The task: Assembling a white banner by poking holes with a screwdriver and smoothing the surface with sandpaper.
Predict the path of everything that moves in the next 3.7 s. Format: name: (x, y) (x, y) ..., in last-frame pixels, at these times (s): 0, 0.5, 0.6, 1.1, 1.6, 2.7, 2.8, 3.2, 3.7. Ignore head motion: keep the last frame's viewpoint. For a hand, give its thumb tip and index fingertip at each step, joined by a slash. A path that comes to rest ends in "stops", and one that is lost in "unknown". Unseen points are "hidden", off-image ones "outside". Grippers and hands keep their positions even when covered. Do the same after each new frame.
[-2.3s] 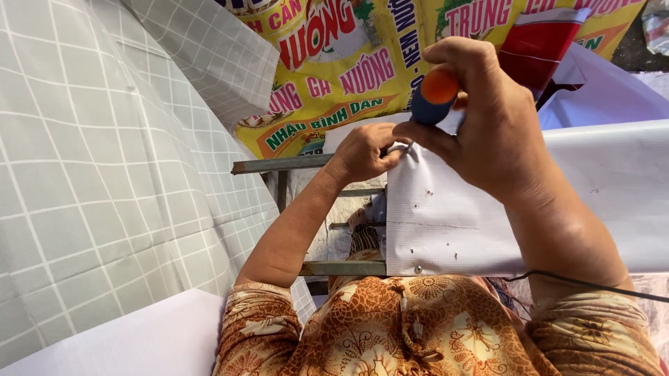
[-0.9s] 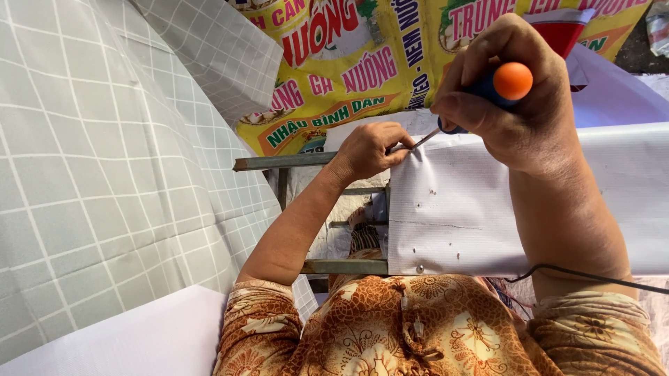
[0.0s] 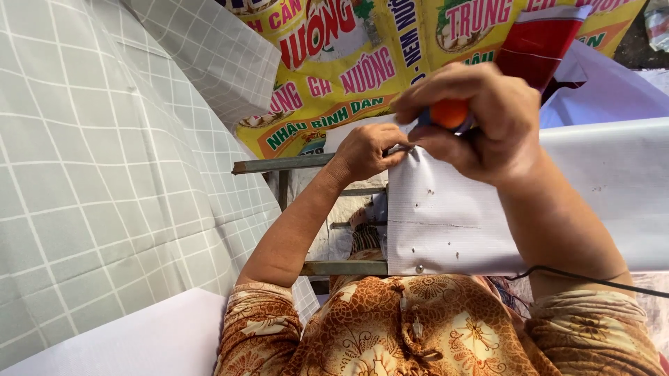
blue and orange screwdriver: (441, 120) (443, 96) (437, 104) (434, 122) (447, 128) (478, 107) (478, 107) (476, 108) (447, 136)
left hand: (404, 154)/(410, 146) (405, 153)/(410, 144) (404, 153)/(409, 144) (404, 153)/(407, 143) (406, 153)/(407, 147) (412, 153)/(405, 145) (412, 153)/(404, 145) (411, 153)/(407, 147) (401, 153)/(391, 151)
right hand: (413, 141)/(420, 96) (394, 111)/(431, 70) (389, 128)/(435, 82) (423, 133)/(416, 97) (450, 141)/(436, 117) (447, 100)/(483, 91) (447, 100)/(482, 93) (448, 102)/(480, 93) (414, 154)/(422, 125)

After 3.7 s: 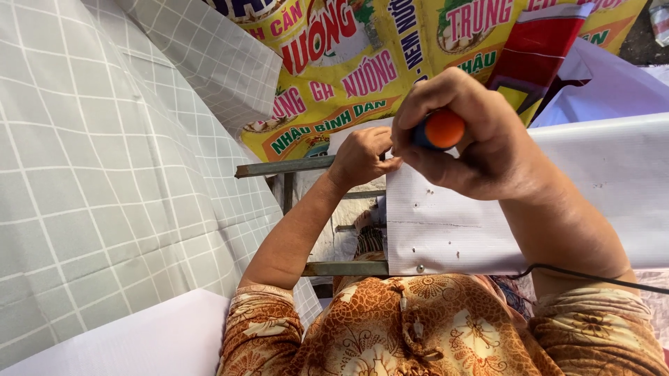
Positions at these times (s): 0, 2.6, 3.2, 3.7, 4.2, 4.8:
blue and orange screwdriver: (435, 134) outside outside outside outside (525, 197)
small silver screw: hidden (556, 146) outside outside outside (594, 178)
left hand: (400, 154)/(389, 152) (387, 147)/(373, 146) (410, 153)/(390, 157) (404, 161)/(388, 160) (406, 146)/(392, 150) (390, 128)/(387, 145)
right hand: (404, 153)/(411, 124) outside outside unknown

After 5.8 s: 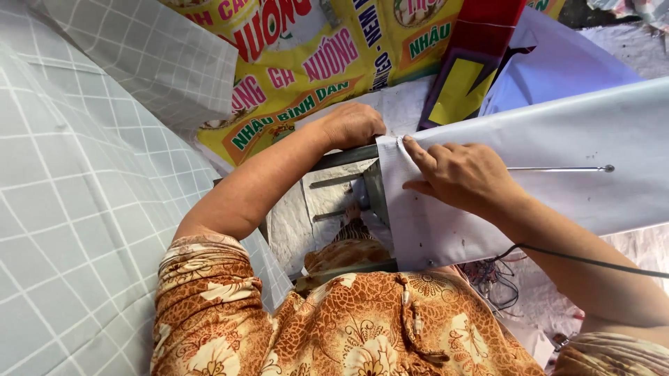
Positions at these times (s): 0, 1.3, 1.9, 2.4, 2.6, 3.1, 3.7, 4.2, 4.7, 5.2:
blue and orange screwdriver: (531, 169) (579, 146) (516, 121) (477, 119) (469, 119) (482, 110) (487, 109) (471, 107) (465, 109) (471, 110)
small silver screw: (608, 168) (623, 140) (399, 142) (393, 141) stops
left hand: (373, 139)/(382, 141) (398, 142)/(389, 142) (392, 144)/(401, 137) stops
right hand: (411, 184)/(405, 139) (434, 167)/(432, 124) (618, 106)/(618, 29) (532, 102)/(528, 50) (518, 106)/(508, 60) (538, 59)/(526, 43) (558, 58)/(540, 43) (523, 52)/(513, 39) (504, 54)/(489, 43) (521, 56)/(506, 44)

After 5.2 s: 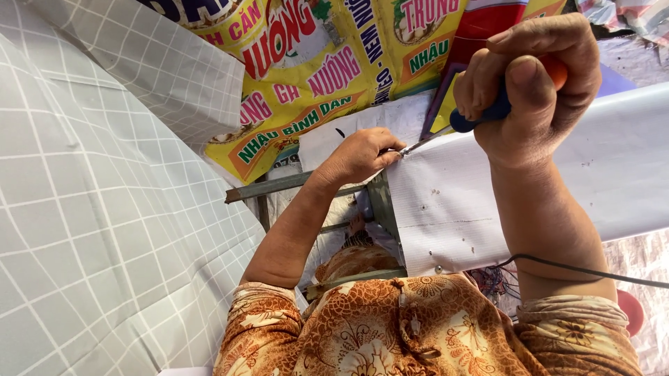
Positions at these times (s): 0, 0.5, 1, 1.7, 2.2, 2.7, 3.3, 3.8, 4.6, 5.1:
blue and orange screwdriver: (481, 114) (465, 114) (487, 111) (484, 99) (485, 100) (462, 100) (488, 105) (471, 134) (498, 109) (485, 114)
right hand: (526, 62)/(511, 53) (501, 59)/(493, 54) (552, 47)/(533, 48) (533, 28)/(531, 37) (556, 33)/(534, 40) (503, 68)/(481, 74) (558, 29)/(540, 43) (499, 148)/(491, 143) (584, 40)/(561, 50) (553, 82)/(540, 72)

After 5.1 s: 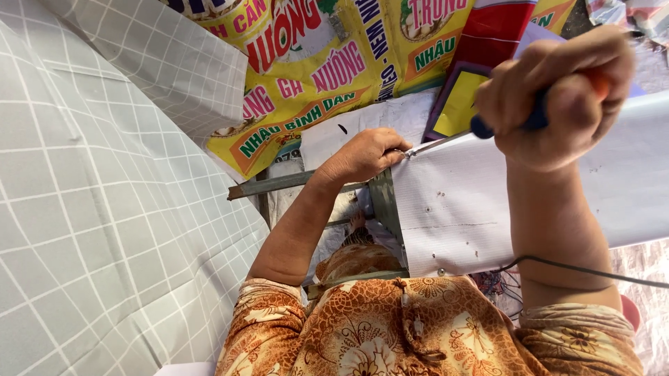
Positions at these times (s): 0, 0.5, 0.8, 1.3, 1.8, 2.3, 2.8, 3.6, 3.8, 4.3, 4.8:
blue and orange screwdriver: (502, 119) (481, 102) (507, 103) (516, 110) (476, 104) (498, 121) (498, 132) (475, 178) (462, 127) (519, 124) (533, 93)
right hand: (577, 89)/(561, 78) (528, 21)/(533, 30) (584, 26)/(576, 40) (607, 41)/(582, 51) (486, 85)/(483, 77) (544, 115)/(512, 106) (531, 90)/(529, 83) (457, 217)/(447, 206) (442, 128)/(442, 112) (617, 75)/(588, 63) (649, 14)/(585, 32)

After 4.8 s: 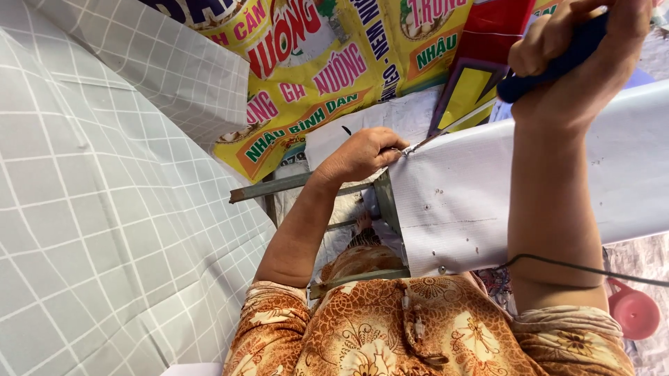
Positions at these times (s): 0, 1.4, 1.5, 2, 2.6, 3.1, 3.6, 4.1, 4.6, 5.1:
blue and orange screwdriver: (523, 81) (465, 129) (465, 100) (501, 115) (522, 79) (436, 164) (461, 102) (431, 118) (504, 126) (476, 105)
right hand: outside/(572, 18) (467, 160)/(450, 161) (472, 91)/(457, 100) (571, 101)/(532, 107) (623, 8)/(575, 23) (438, 215)/(424, 211) (491, 36)/(484, 44) (413, 139)/(402, 132) (523, 93)/(507, 85) (538, 66)/(460, 76)

